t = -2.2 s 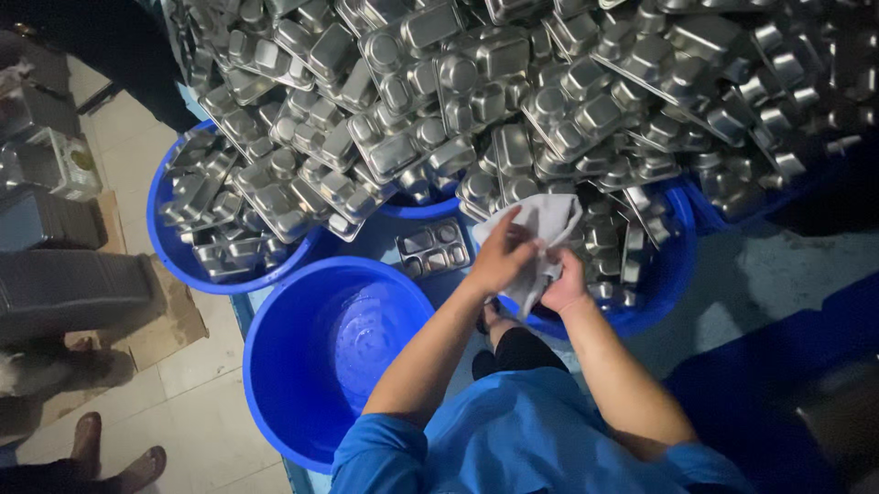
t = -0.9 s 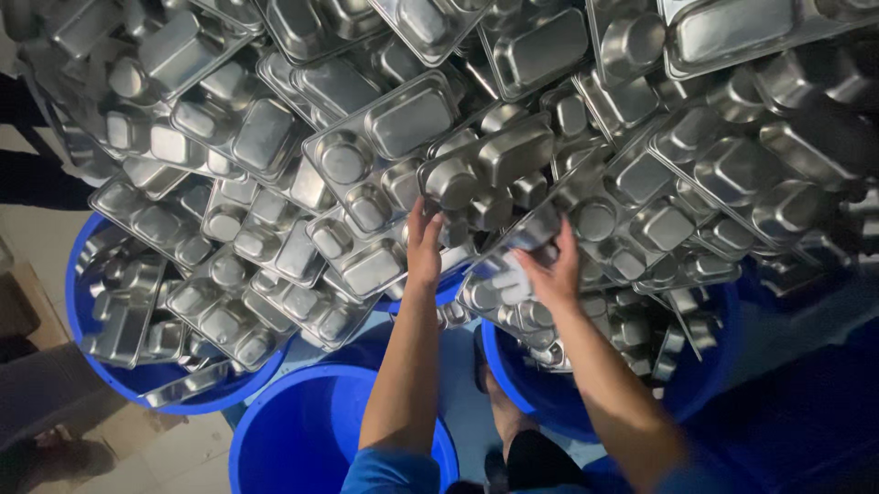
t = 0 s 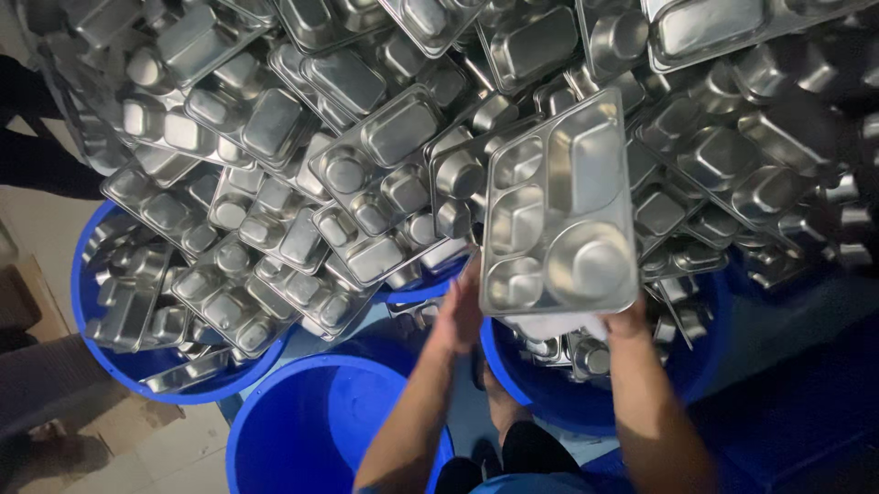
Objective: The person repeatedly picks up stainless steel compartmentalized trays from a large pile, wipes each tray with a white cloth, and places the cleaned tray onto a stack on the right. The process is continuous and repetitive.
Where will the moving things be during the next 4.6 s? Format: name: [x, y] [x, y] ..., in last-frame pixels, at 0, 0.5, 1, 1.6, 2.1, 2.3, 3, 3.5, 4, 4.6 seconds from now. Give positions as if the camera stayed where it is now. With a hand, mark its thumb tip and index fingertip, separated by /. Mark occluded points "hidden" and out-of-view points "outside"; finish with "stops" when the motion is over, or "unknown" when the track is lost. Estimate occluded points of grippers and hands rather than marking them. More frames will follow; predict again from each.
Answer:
white cloth: [556, 325] [540, 361] [516, 484] outside outside outside outside [409, 425] [370, 426] [374, 385]
steel compartment tray: [559, 213] [476, 273] [467, 306] [451, 374] [380, 367] [384, 371] [419, 449] [416, 437] [427, 373] outside
left hand: [451, 280]/[484, 261] [425, 348]/[441, 321] [414, 388]/[422, 374] [409, 459]/[439, 421] [347, 450]/[370, 413] [346, 461]/[362, 417] outside/[339, 462] [370, 473]/[350, 411] [353, 408]/[360, 361] outside
right hand: [587, 285]/[607, 235] [565, 362]/[563, 303] outside/[520, 489] outside outside outside/[529, 460] outside/[485, 488] [398, 436]/[410, 392] [379, 474]/[371, 413] [380, 428]/[369, 376]

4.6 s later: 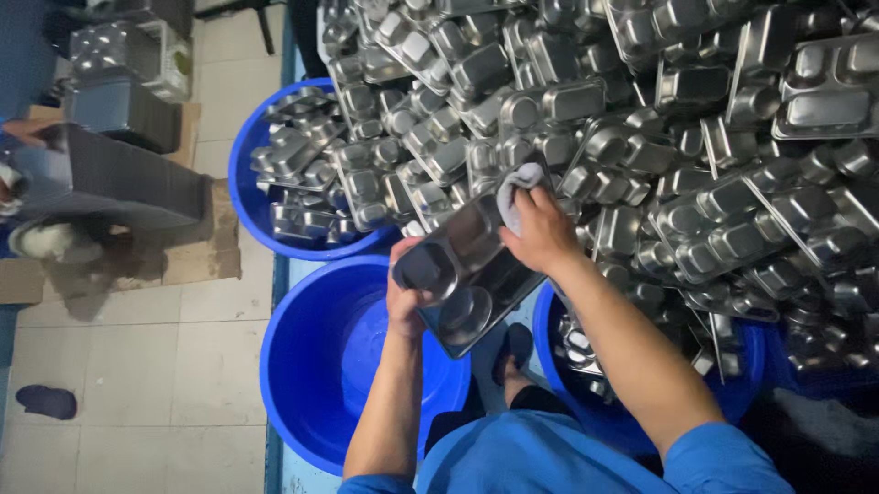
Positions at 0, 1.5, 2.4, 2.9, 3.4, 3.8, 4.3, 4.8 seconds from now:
white cloth: [516, 195] [671, 459] outside outside outside [603, 456] [582, 366] [571, 304]
steel compartment tray: [474, 261] outside outside outside outside outside hidden hidden
left hand: [424, 291]/[418, 237] outside/[575, 420] outside outside outside [576, 460]/[581, 450] [541, 378]/[537, 361] [559, 295]/[569, 295]
right hand: [503, 229]/[516, 188] [610, 484]/[649, 452] outside outside outside [646, 488]/[619, 457] [617, 358]/[594, 349] [583, 343]/[587, 299]

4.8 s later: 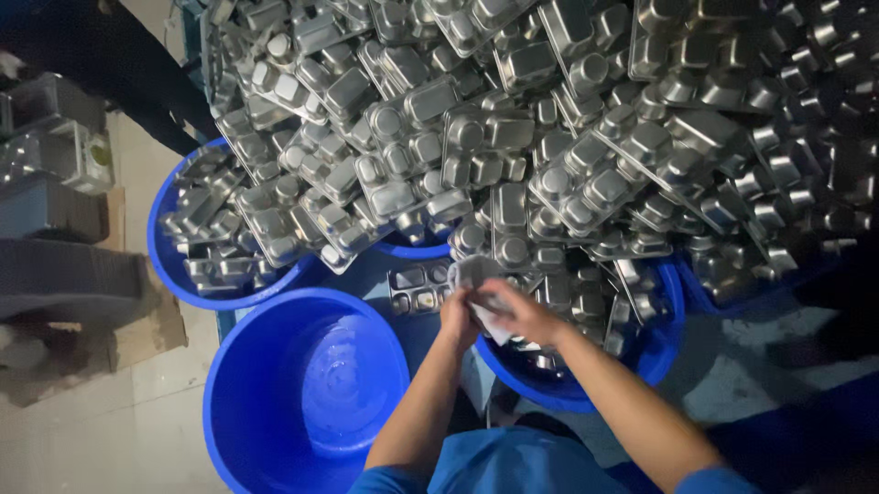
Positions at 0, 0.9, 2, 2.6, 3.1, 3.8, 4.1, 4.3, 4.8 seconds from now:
white cloth: [481, 291] [491, 216] [462, 199] [436, 290] [440, 338] [506, 252] [398, 388] [456, 306] [492, 309]
steel compartment tray: [488, 148] [478, 141] [464, 154] [442, 260] [391, 320] [407, 324] [365, 326] [365, 338] [363, 349]
left hand: [470, 285]/[482, 284] [448, 149]/[436, 148] [430, 206]/[437, 221] [374, 288]/[404, 273] [300, 348]/[333, 318] [307, 363]/[340, 334] [281, 360]/[318, 326] [267, 376]/[308, 332] [262, 387]/[304, 345]
right hand: [494, 323]/[491, 282] [522, 204]/[512, 203] [465, 215]/[466, 193] [423, 339]/[426, 282] [461, 366]/[443, 325] [480, 268]/[481, 264] [382, 443]/[366, 397] [452, 341]/[443, 308] [516, 297]/[507, 287]

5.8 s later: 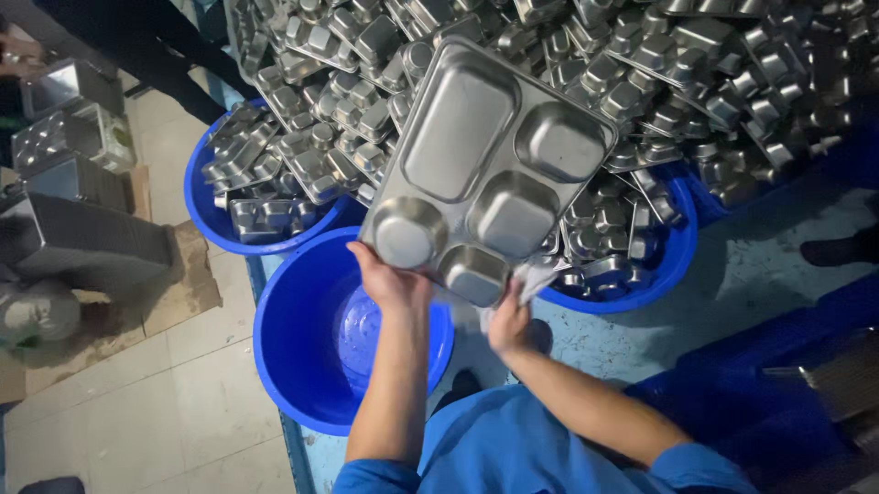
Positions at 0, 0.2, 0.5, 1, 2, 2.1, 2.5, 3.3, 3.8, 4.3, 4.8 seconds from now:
white cloth: [522, 291] [512, 286] [541, 288] [615, 321] outside outside [738, 438] [558, 240] [564, 220] [548, 156] [516, 128]
steel compartment tray: [483, 176] [446, 175] [503, 209] [558, 239] outside outside outside outside hidden hidden hidden
left hand: [350, 249]/[379, 218] [354, 269]/[385, 242] [473, 296]/[440, 274] [443, 265]/[464, 249] [737, 487]/[742, 453] [743, 488]/[742, 443] [698, 408]/[715, 391] [555, 294]/[546, 276] [548, 216]/[553, 200] [544, 129]/[544, 117] [475, 64]/[477, 63]
right hand: [524, 270]/[513, 260] [534, 268]/[514, 263] [522, 264]/[519, 259] [565, 309]/[579, 293] outside outside [782, 454]/[757, 423] [595, 250]/[579, 245] [584, 204]/[574, 194] [560, 156]/[544, 156] [543, 121]/[532, 120]

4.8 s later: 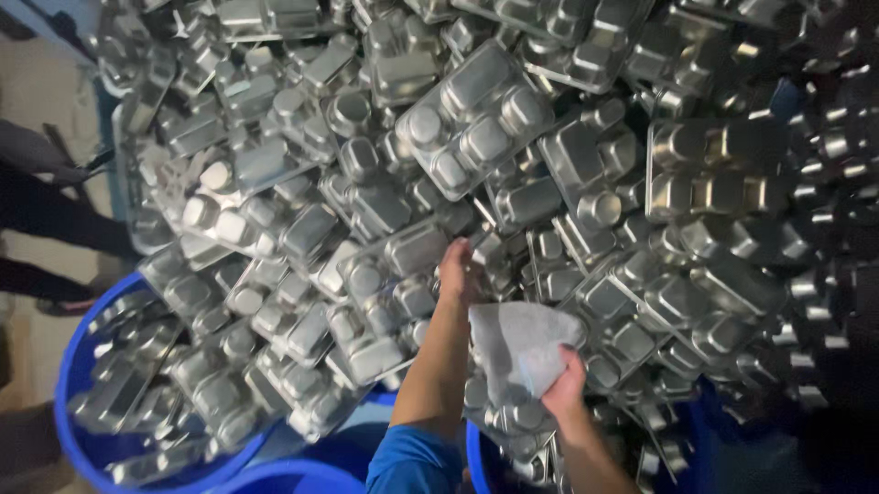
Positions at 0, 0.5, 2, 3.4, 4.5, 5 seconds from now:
white cloth: [522, 346] [550, 371] outside [531, 436] outside outside
steel compartment tray: [474, 119] [480, 129] outside outside outside outside
left hand: [462, 243]/[464, 236] [438, 184]/[452, 178] outside outside outside outside
right hand: [561, 347]/[543, 334] [579, 366]/[558, 361] outside [551, 451]/[514, 410] outside outside

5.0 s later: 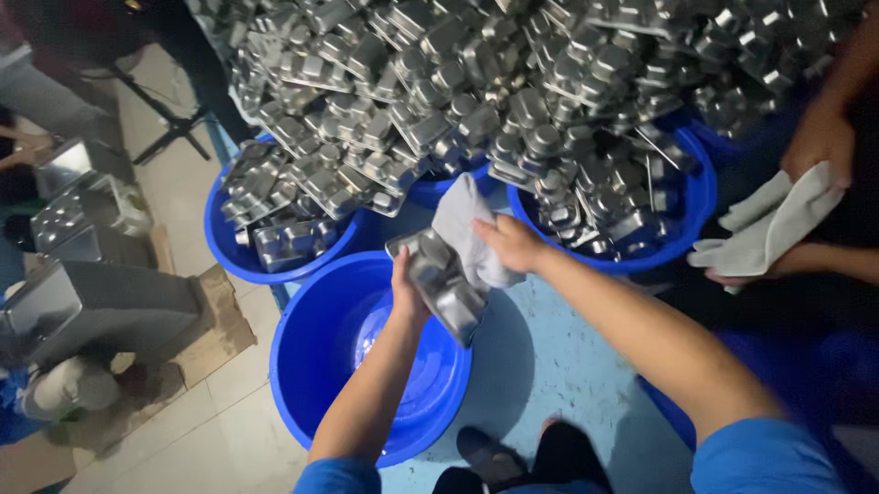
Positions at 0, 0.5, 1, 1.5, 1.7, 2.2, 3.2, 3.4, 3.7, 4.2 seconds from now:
white cloth: [470, 231] [529, 255] [496, 126] [503, 167] [510, 175] [542, 167] [545, 120] [529, 121] [523, 121] [511, 159]
steel compartment tray: [442, 281] [462, 193] [503, 214] [467, 148] [464, 122] [476, 101] [512, 129] [519, 153] [514, 152] [497, 180]
left hand: [400, 251]/[433, 242] [421, 183]/[443, 176] [476, 200]/[486, 191] [432, 134]/[450, 128] [430, 110]/[449, 104] [438, 84]/[465, 73] [507, 130]/[502, 117] [502, 141]/[504, 134] [496, 147]/[500, 139] [477, 170]/[492, 162]
right hand: [478, 228]/[483, 240] [543, 245]/[528, 239] [502, 117]/[494, 138] [511, 180]/[504, 168] [519, 182]/[514, 173] [551, 168]/[547, 175] [551, 142]/[547, 147] [540, 138]/[543, 157] [529, 140]/[536, 162] [511, 184]/[509, 172]

